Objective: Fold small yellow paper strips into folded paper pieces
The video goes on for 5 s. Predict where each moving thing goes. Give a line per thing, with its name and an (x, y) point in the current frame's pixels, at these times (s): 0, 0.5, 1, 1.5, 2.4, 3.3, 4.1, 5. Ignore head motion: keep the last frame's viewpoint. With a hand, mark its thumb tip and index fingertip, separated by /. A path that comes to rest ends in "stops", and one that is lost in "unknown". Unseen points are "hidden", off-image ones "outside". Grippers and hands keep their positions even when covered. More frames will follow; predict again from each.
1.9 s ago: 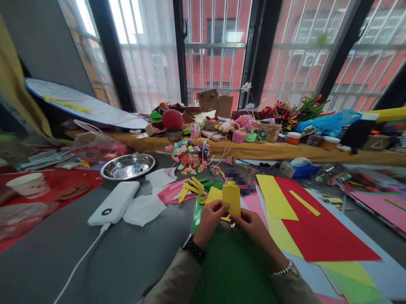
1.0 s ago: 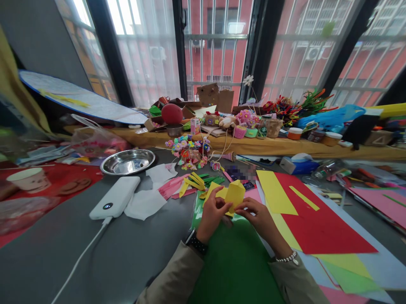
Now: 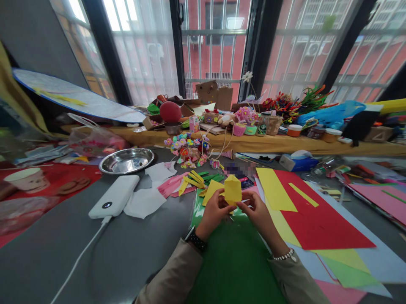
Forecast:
small yellow folded paper: (233, 190) (233, 191) (231, 192) (232, 194) (229, 194) (223, 195) (234, 203) (235, 203)
left hand: (237, 207)/(229, 191) (238, 209)/(230, 193) (234, 202)/(228, 195) (233, 202)/(227, 194) (231, 201)/(220, 194) (229, 199)/(221, 189) (230, 200)/(228, 197) (230, 196)/(232, 199)
right hand: (238, 202)/(240, 196) (237, 203)/(237, 206) (237, 204)/(237, 210) (236, 207)/(237, 212) (233, 209)/(235, 214) (236, 203)/(236, 206) (245, 200)/(243, 201) (245, 200)/(240, 199)

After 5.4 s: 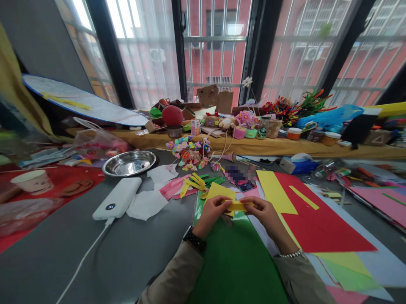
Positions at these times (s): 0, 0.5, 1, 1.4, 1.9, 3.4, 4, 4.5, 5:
small yellow folded paper: (236, 205) (237, 208) (239, 210) (237, 213) (237, 211) (238, 210) (239, 214) (230, 199) (233, 201)
left hand: (233, 201)/(232, 201) (233, 204)/(234, 202) (235, 204)/(235, 205) (234, 205)/(236, 206) (233, 205)/(234, 205) (234, 202)/(233, 206) (239, 210)/(239, 213) (230, 198)/(229, 200) (237, 205)/(236, 204)
right hand: (244, 205)/(241, 202) (244, 203)/(241, 204) (245, 202)/(243, 207) (242, 206)/(241, 208) (243, 202)/(242, 208) (243, 202)/(243, 207) (244, 202)/(243, 208) (236, 209)/(236, 207) (244, 201)/(243, 204)

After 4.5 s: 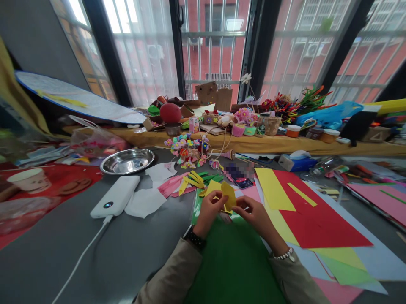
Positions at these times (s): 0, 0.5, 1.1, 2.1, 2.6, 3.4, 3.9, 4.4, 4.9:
small yellow folded paper: (228, 197) (232, 199) (233, 202) (234, 201) (233, 202) (235, 202) (235, 204) (234, 206) (231, 197)
left hand: (228, 196)/(228, 198) (235, 202)/(234, 201) (234, 203)/(233, 202) (230, 198)/(233, 193) (230, 196)/(232, 200) (233, 201)/(233, 199) (234, 201)/(233, 201) (233, 201)/(232, 204) (230, 197)/(222, 189)
right hand: (234, 207)/(235, 204) (243, 198)/(241, 202) (240, 201)/(239, 201) (243, 199)/(239, 195) (241, 201)/(237, 198) (242, 200)/(239, 201) (241, 201)/(240, 204) stops

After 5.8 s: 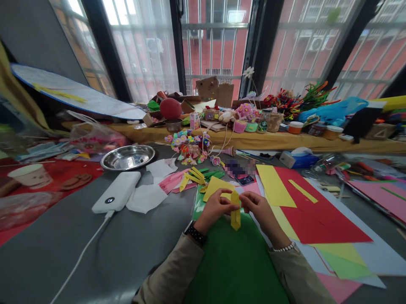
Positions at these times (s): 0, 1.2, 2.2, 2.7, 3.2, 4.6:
small yellow folded paper: (235, 209) (230, 199) (229, 196) (233, 194) (233, 196) (227, 196)
left hand: (239, 208)/(232, 194) (235, 200)/(227, 190) (233, 196)/(231, 199) (234, 199)/(232, 198) (235, 200)/(233, 200) (230, 193)/(229, 197)
right hand: (241, 196)/(240, 200) (233, 205)/(233, 208) (235, 204)/(232, 208) (238, 199)/(236, 205) (236, 200)/(237, 206) (232, 207)/(232, 213)

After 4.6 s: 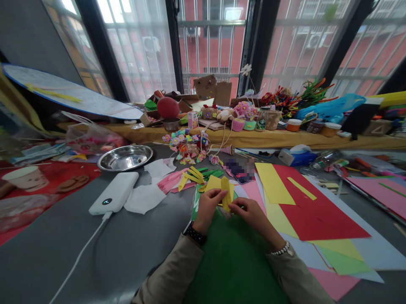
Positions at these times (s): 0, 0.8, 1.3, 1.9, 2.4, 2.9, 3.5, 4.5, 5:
small yellow folded paper: (226, 194) (234, 203) (236, 199) (236, 197) (235, 198) (233, 195) (234, 196) (235, 194) (235, 191)
left hand: (228, 191)/(228, 195) (238, 200)/(234, 200) (235, 200)/(236, 202) (232, 196)/(234, 193) (233, 200)/(231, 190) (231, 196)/(230, 193) (231, 196)/(231, 195) (230, 195)/(226, 192) (229, 194)/(229, 193)
right hand: (230, 205)/(231, 212) (239, 195)/(241, 201) (239, 198)/(237, 193) (242, 196)/(241, 194) (239, 199)/(238, 195) (239, 198)/(236, 194) (238, 198)/(237, 195) (245, 191)/(246, 196) (246, 191)/(245, 194)

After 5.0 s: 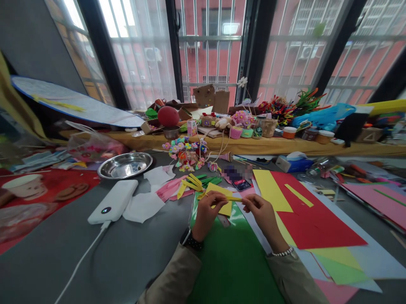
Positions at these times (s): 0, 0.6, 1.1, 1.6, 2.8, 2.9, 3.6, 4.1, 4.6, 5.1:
left hand: (227, 202)/(228, 201) (226, 201)/(224, 201) (223, 199)/(215, 192) (230, 203)/(229, 201) (231, 205)/(232, 208) (231, 205)/(231, 207) (229, 202)/(224, 198) (231, 205)/(228, 202) (229, 204)/(228, 201) (229, 204)/(227, 205)
right hand: (244, 199)/(244, 202) (244, 198)/(245, 203) (246, 197)/(246, 203) (240, 202)/(241, 205) (236, 206)/(236, 208) (236, 205)/(236, 208) (240, 202)/(238, 204) stops

